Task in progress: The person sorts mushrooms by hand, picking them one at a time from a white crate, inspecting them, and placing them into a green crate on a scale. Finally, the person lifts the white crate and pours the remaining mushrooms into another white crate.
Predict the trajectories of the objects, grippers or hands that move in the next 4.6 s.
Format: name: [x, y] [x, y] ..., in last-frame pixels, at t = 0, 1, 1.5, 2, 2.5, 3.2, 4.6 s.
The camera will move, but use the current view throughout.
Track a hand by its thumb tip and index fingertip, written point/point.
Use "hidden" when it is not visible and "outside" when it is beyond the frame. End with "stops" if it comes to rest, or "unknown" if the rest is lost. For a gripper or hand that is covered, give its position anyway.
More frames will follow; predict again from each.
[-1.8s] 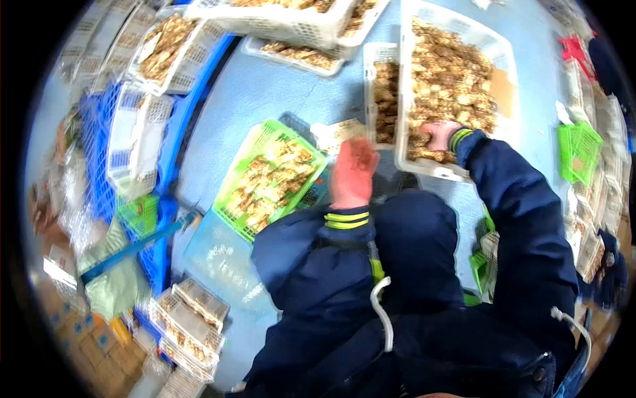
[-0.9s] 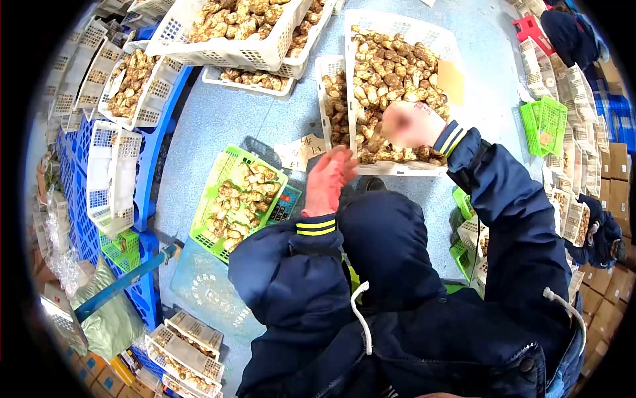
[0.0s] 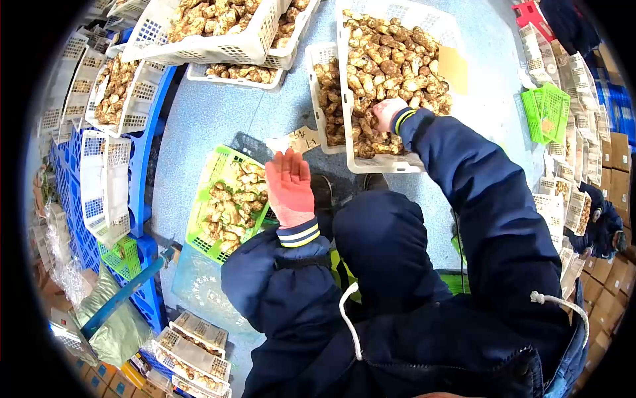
small brown mushroom: [381, 121] [338, 145] [245, 172] hidden hidden hidden hidden
left hand: [264, 165]/[279, 150] [345, 157]/[350, 150] [238, 184]/[252, 159] [286, 155]/[301, 145] stops
right hand: [377, 125]/[382, 112] [358, 135]/[343, 130] [403, 144]/[390, 132] [422, 119]/[420, 118] [390, 128]/[393, 125] [401, 130]/[398, 126] [405, 136]/[391, 133]

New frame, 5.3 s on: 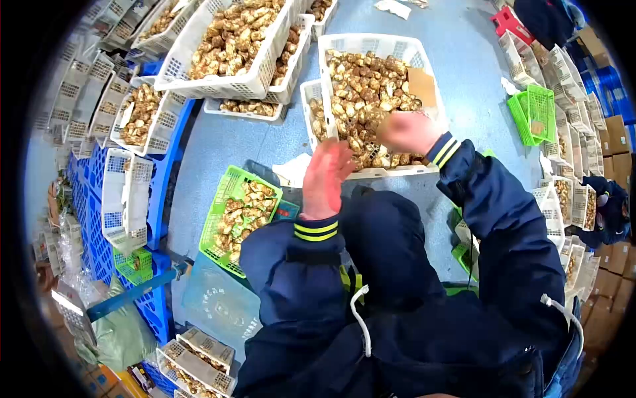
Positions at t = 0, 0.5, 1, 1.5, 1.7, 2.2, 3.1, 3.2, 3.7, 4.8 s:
thick mushroom with pale stem: [384, 129] [375, 162] [343, 165] [327, 140] [313, 135] [302, 132] [327, 151] [339, 152] [361, 145] hidden
left hand: [328, 151]/[335, 137] [359, 163]/[369, 134] [343, 165]/[340, 139] [326, 133]/[327, 124] [313, 129]/[310, 121] [287, 126]/[297, 122] [315, 135]/[322, 134] [325, 135]/[331, 133] [366, 143]/[367, 137] [243, 179]/[250, 168]
right hand: [386, 135]/[389, 126] [448, 168]/[437, 149] [432, 129]/[422, 121] [415, 134]/[412, 129] [391, 146]/[381, 138] [356, 167]/[360, 156] [389, 136]/[368, 116] [392, 130]/[368, 111] [366, 137]/[351, 121] [347, 149]/[347, 142]

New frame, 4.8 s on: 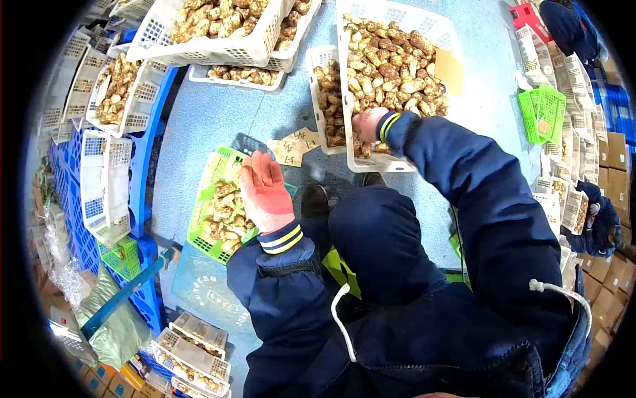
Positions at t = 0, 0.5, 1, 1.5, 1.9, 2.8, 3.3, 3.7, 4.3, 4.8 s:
long brown mushroom: [362, 129] [376, 116] [352, 129] [372, 126] [375, 133] hidden hidden hidden hidden hidden
left hand: [240, 172]/[247, 155] [346, 141]/[353, 135] [352, 140]/[355, 121] [370, 135]/[371, 114] [378, 144]/[376, 116] [242, 178]/[249, 171] [349, 140]/[358, 136] [343, 138]/[348, 134] [340, 141]/[348, 138] [340, 135]/[346, 130]
right hand: [362, 133]/[361, 123] [397, 132]/[383, 106] [443, 101]/[433, 89] [401, 127]/[386, 109] [417, 127]/[410, 95] [452, 104]/[450, 100] [407, 124]/[407, 116] [424, 110]/[427, 93] [405, 117]/[405, 98] [426, 117]/[426, 110]

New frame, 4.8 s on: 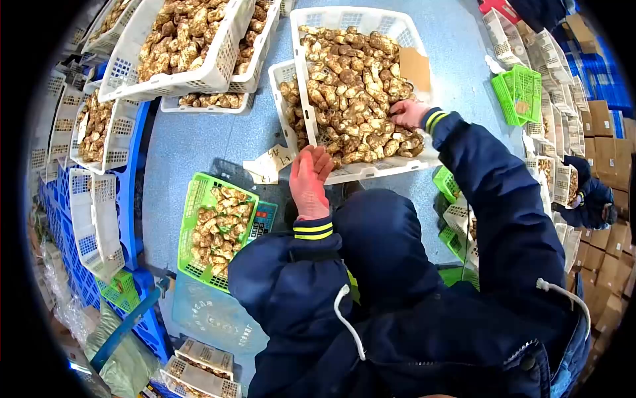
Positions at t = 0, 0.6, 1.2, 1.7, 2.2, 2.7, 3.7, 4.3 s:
tan mushroom: hidden hidden hidden hidden [380, 107] [336, 146] [337, 150] hidden
left hand: [303, 150]/[310, 145] [302, 152]/[309, 146] [304, 149]/[312, 144] [304, 151]/[311, 145] [303, 150]/[311, 145] [333, 150]/[336, 144] [334, 145]/[339, 136] [339, 151]/[335, 141]
right hand: [394, 118]/[394, 110] [376, 119]/[385, 122] [369, 97]/[377, 83] [376, 104]/[369, 94] [375, 114]/[376, 109] [361, 147]/[354, 140] [379, 121]/[367, 111] [366, 106]/[368, 106]

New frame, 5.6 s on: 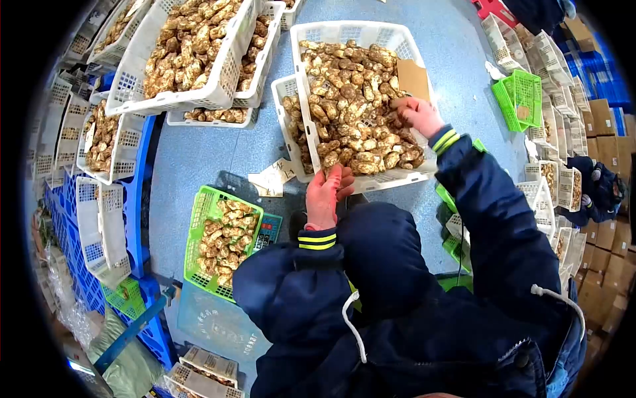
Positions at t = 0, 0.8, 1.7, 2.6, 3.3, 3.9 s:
left hand: [337, 166]/[340, 162] [319, 156]/[340, 150] [325, 161]/[333, 158] [324, 162]/[331, 157] [340, 167]/[343, 160] [339, 167]/[343, 159]
right hand: [402, 113]/[393, 106] [390, 137]/[385, 125] [388, 129]/[386, 121] [360, 122]/[355, 109] [404, 108]/[404, 106] [398, 116]/[388, 106]

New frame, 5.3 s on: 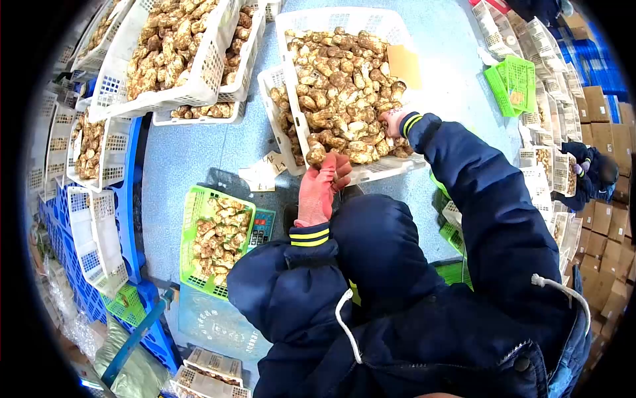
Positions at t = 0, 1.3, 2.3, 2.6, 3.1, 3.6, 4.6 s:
right hand: [386, 135]/[379, 119] [380, 142]/[357, 125] [399, 129]/[389, 119] [406, 139]/[400, 131] [396, 98]/[389, 91] [391, 116]/[388, 112] [375, 101]/[376, 102]

